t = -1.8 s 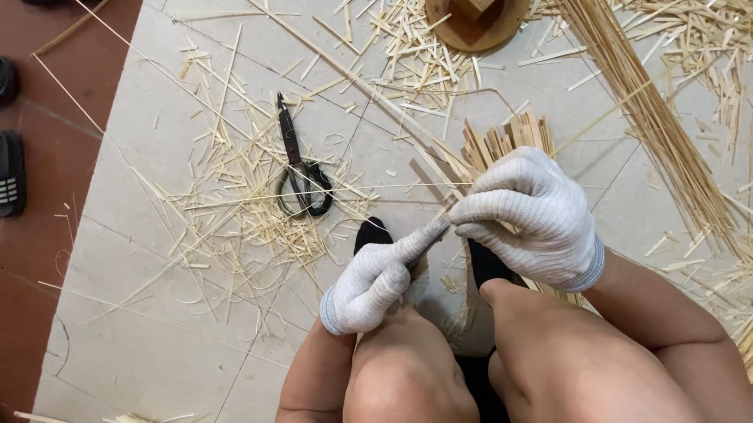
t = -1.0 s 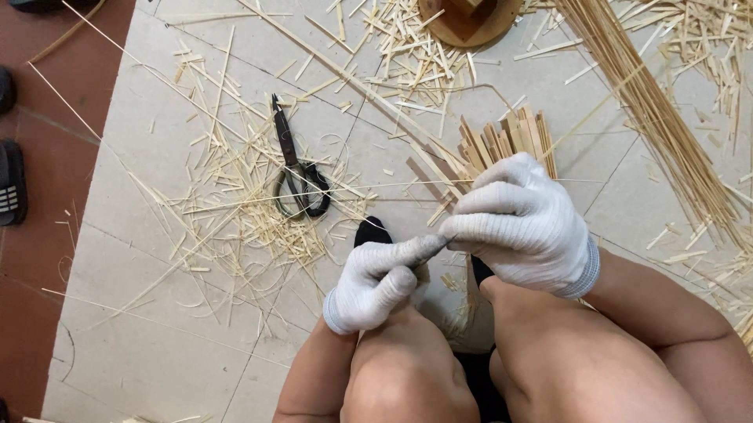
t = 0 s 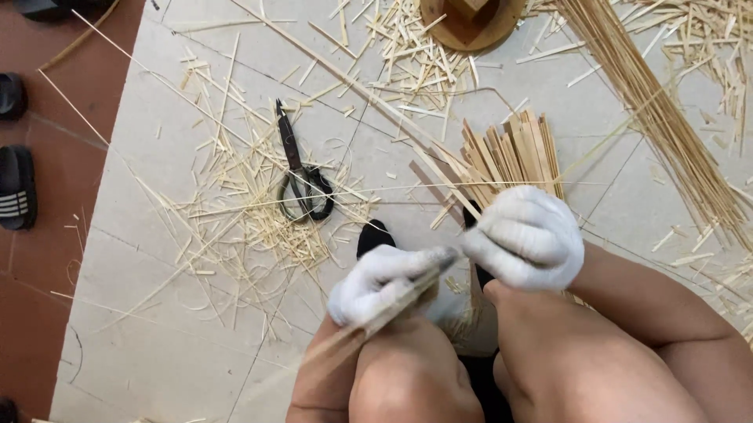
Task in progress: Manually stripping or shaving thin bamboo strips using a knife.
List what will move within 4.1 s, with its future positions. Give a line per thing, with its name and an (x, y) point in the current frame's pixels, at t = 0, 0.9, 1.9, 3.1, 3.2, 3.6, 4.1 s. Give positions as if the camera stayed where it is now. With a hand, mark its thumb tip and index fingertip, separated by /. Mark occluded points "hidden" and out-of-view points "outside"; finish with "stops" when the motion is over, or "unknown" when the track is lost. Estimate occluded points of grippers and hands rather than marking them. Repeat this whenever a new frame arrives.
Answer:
knife with dark blade and wooden handle: (412, 294) (421, 200) (382, 184) (436, 209) (428, 203) (451, 205) (381, 181)
thin bamboo strip: (494, 221) (456, 106) (382, 80) (456, 100) (475, 64) (479, 98) (504, 138)
left hand: (400, 282)/(437, 259) (414, 129)/(438, 142) (359, 112)/(389, 106) (441, 152)/(457, 142) (434, 148)/(450, 163) (467, 168)/(476, 133) (391, 156)/(390, 121)
right hand: (471, 258)/(470, 241) (471, 109)/(472, 105) (485, 123)/(483, 116) (489, 135)/(489, 129) (507, 129)/(509, 123) (494, 153)/(485, 147) (533, 182)/(521, 181)

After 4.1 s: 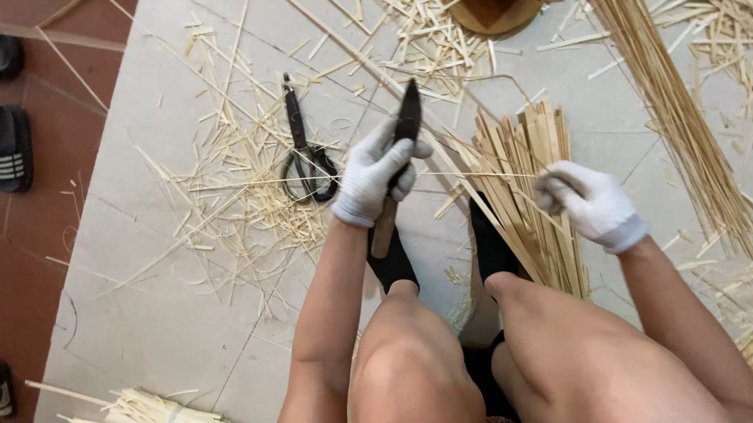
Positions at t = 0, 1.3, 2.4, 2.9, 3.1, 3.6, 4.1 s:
knife with dark blade and wooden handle: (395, 170) (198, 226) (218, 232) (318, 186) (380, 205) (424, 232) (427, 238)
thin bamboo strip: (418, 174) (418, 174) (474, 148) (388, 130) hidden (533, 109) (542, 113)
left hand: (408, 146)/(410, 109) (153, 195)/(156, 184) (183, 201)/(206, 201) (331, 158)/(347, 158) (407, 181)/(414, 172) (411, 243)/(451, 200) (414, 252)/(456, 215)
right hand: (550, 182)/(538, 181) outside/(746, 184) (513, 169)/(505, 163) (485, 160)/(481, 139) (438, 181)/(427, 166) (468, 209)/(467, 188) (470, 217)/(470, 195)

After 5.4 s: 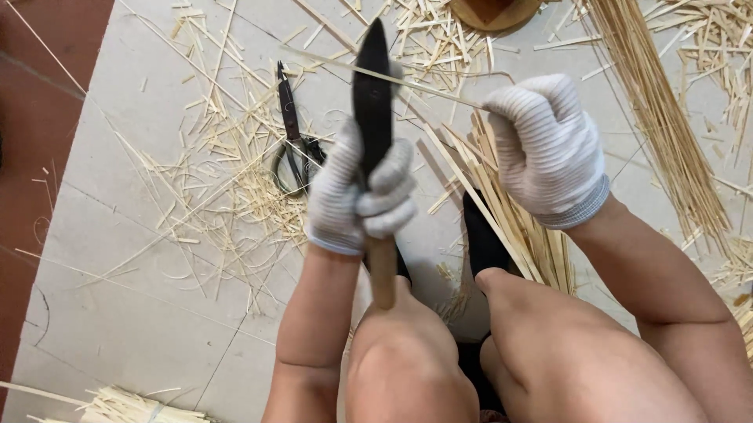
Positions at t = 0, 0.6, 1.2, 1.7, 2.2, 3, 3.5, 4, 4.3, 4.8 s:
knife with dark blade and wooden handle: (376, 165) (417, 193) (430, 202) (423, 198) (431, 202) (442, 209) (451, 202) (349, 224) (371, 221) (333, 187)
thin bamboo strip: (482, 107) (471, 115) (439, 106) (423, 95) (395, 78) (434, 68) (540, 144) hidden hidden hidden
long wider bamboo strip: (347, 42) (347, 42) (347, 42) (347, 42) (347, 42) (347, 42) (347, 42) (347, 42) (347, 42) (498, 127)
left hand: (353, 123)/(392, 110) (411, 132)/(434, 136) (421, 137)/(436, 153) (417, 137)/(433, 152) (427, 140)/(450, 133) (459, 158)/(469, 126) (464, 159)/(483, 121) (335, 177)/(356, 160) (358, 174)/(379, 173) (307, 150)/(331, 174)
right hand: (491, 115)/(491, 106) (482, 121)/(485, 111) (483, 129)/(484, 119) (483, 133)/(485, 122) (484, 138)/(485, 128) (490, 144)/(492, 135) (543, 138)/(537, 130) (700, 205)/(709, 198) (484, 142)/(479, 129) (478, 132)/(470, 132)

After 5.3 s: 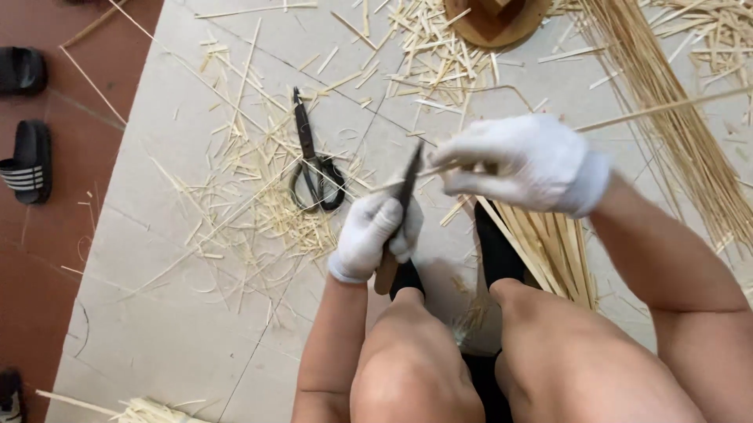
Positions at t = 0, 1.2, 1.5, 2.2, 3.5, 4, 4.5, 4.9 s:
knife with dark blade and wooden handle: (398, 220) (438, 263) (443, 266) (441, 261) (381, 310) (372, 326) (368, 305) (358, 289)
long wider bamboo strip: (582, 127) (623, 112) (626, 108) (615, 114) (528, 199) (518, 201) (508, 205) (489, 204)
left hand: (380, 201)/(403, 213) (427, 271)/(460, 229) (429, 275)/(463, 235) (436, 274)/(459, 242) (396, 304)/(408, 263) (386, 320)/(375, 314) (413, 303)/(396, 299) (390, 310)/(389, 298)
right hand: (461, 183)/(451, 158) (480, 246)/(479, 217) (482, 246)/(481, 220) (475, 252)/(465, 230) (507, 200)/(487, 174) (527, 166)/(513, 138) (512, 176)/(502, 142) (504, 177)/(489, 143)

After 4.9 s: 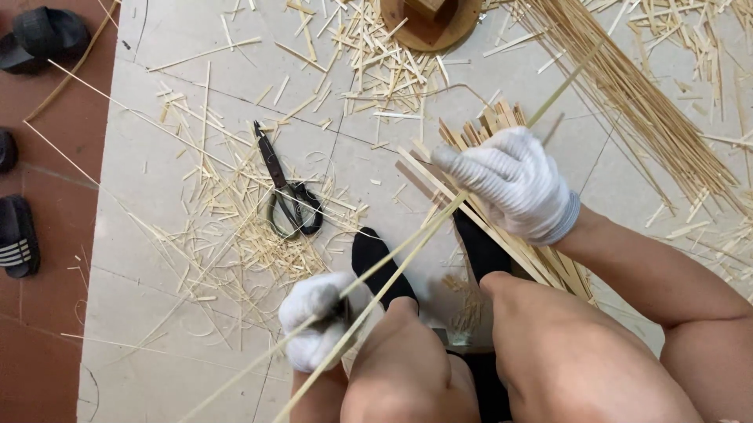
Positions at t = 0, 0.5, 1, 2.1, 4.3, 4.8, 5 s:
knife with dark blade and wooden handle: (339, 313) (355, 340) (400, 289) (394, 272) (299, 254) (333, 237) (314, 236)
long wider bamboo strip: (447, 211) (435, 229) (423, 248) (387, 278) (481, 143) (452, 142) (469, 147)
thin split bamboo strip: hidden hidden hidden hidden (506, 135) (458, 116) (458, 116)
left hand: (369, 328)/(373, 316) (398, 319)/(396, 297) (400, 299)/(406, 271) (378, 280)/(396, 238) (258, 227)/(282, 207) (311, 201)/(343, 218) (282, 200)/(302, 192)
right hand: (466, 182)/(438, 154) (467, 165)/(439, 139) (447, 193)/(404, 177) (459, 178)/(428, 145) (671, 105)/(643, 104) (442, 153)/(437, 148) (464, 152)/(455, 149)

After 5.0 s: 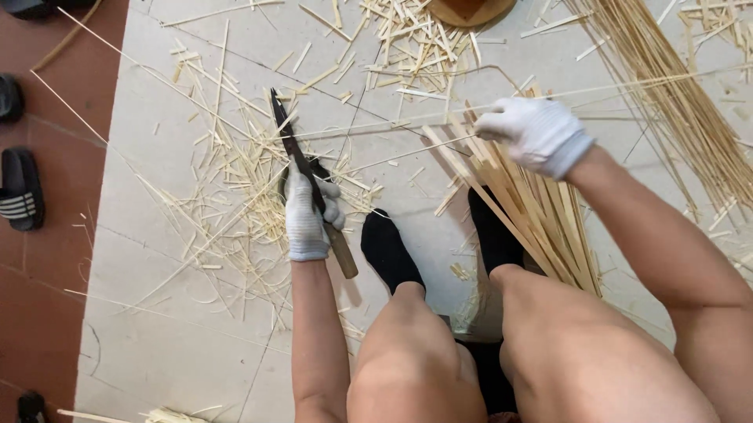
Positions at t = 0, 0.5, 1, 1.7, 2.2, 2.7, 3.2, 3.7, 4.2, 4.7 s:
knife with dark blade and wooden handle: (321, 211) (383, 230) (420, 248) (429, 252) (427, 252) (402, 255) (381, 190) (409, 194) (405, 188) (408, 193)
long wider bamboo strip: (494, 132) (568, 118) (566, 128) (563, 125) (573, 121) (582, 145) (466, 121) (455, 115) (424, 107) (402, 103)
left hand: (292, 172)/(312, 165) (370, 235)/(392, 168) (412, 265)/(443, 215) (417, 270)/(449, 229) (416, 268)/(441, 232) (401, 240)/(414, 253) (350, 149)/(382, 131) (394, 135)/(416, 157) (390, 136)/(407, 153) (403, 143)/(421, 140)
right hand: (488, 137)/(478, 133) (470, 178)/(427, 170) (455, 229)/(451, 208) (462, 235)/(456, 216) (465, 242)/(458, 212) (466, 220)/(442, 195) (459, 130)/(450, 109) (460, 128)/(454, 109) (466, 137)/(460, 119) (471, 139)/(460, 118)

